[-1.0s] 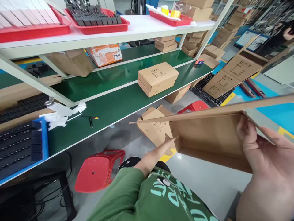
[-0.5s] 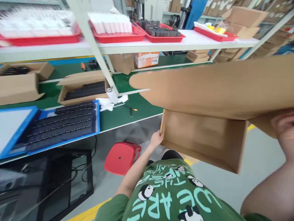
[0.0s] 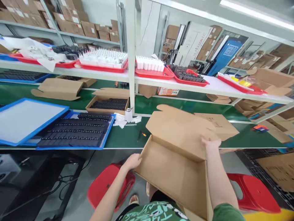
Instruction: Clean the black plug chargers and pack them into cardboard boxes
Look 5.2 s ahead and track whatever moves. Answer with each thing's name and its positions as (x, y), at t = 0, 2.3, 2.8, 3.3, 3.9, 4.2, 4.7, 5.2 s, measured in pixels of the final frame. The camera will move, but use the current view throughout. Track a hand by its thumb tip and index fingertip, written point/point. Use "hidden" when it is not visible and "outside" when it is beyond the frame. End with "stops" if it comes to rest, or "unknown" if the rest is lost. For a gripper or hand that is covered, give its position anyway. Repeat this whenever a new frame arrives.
empty cardboard box with lid: (177, 160) (148, 125) stops
red plastic stool: (108, 186) hidden (119, 156) stops
row of five black chargers: (85, 143) (85, 143) (85, 143) (85, 143) (87, 144) (86, 144) (85, 144) (121, 141)

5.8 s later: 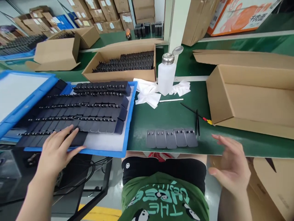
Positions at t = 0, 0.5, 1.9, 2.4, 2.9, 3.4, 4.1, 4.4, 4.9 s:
single black charger: (73, 139) (119, 152) (141, 138) stops
white wiping cloth: (148, 99) (148, 99) (148, 99) (149, 98) (168, 95) (173, 91) (180, 86) stops
thin white stick: (171, 100) (171, 100) (171, 100) (171, 98) (172, 95) (172, 91) (189, 93) stops
left hand: (83, 141)/(79, 131) (128, 159)/(120, 134) (148, 147)/(145, 122) (149, 149)/(144, 123) (149, 149)/(147, 124) (149, 149)/(148, 125) stops
right hand: (209, 167)/(221, 138) (191, 158)/(203, 130) (191, 101)/(189, 101) (157, 97)/(156, 96) (175, 87)/(171, 89) (165, 88)/(166, 95) (194, 76)/(189, 76) (162, 89)/(160, 87) (141, 90)/(144, 87)

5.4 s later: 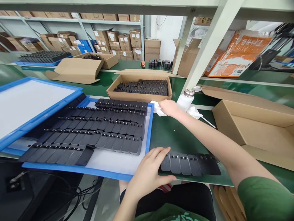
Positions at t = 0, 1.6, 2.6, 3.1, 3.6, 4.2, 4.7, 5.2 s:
white wiping cloth: (158, 109) (160, 109) (162, 112) (161, 112) (177, 103) (187, 93) stops
left hand: (175, 178)/(170, 148) (174, 178)/(171, 149) (174, 176)/(171, 148) (174, 177)/(171, 148) (172, 173)/(170, 147) stops
right hand: (160, 110)/(162, 107) (159, 112)/(162, 108) (162, 110)/(165, 108) (158, 112)/(161, 113) (180, 95)/(181, 97) (192, 93)/(187, 92) (193, 96)/(184, 91) (193, 98)/(187, 88)

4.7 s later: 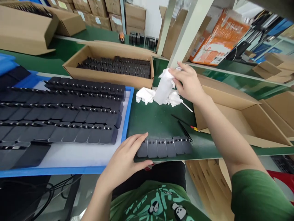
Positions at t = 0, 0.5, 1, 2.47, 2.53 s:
left hand: (150, 159)/(149, 134) (150, 159)/(147, 131) (150, 159)/(145, 130) (120, 165)/(129, 126) (122, 165)/(130, 126)

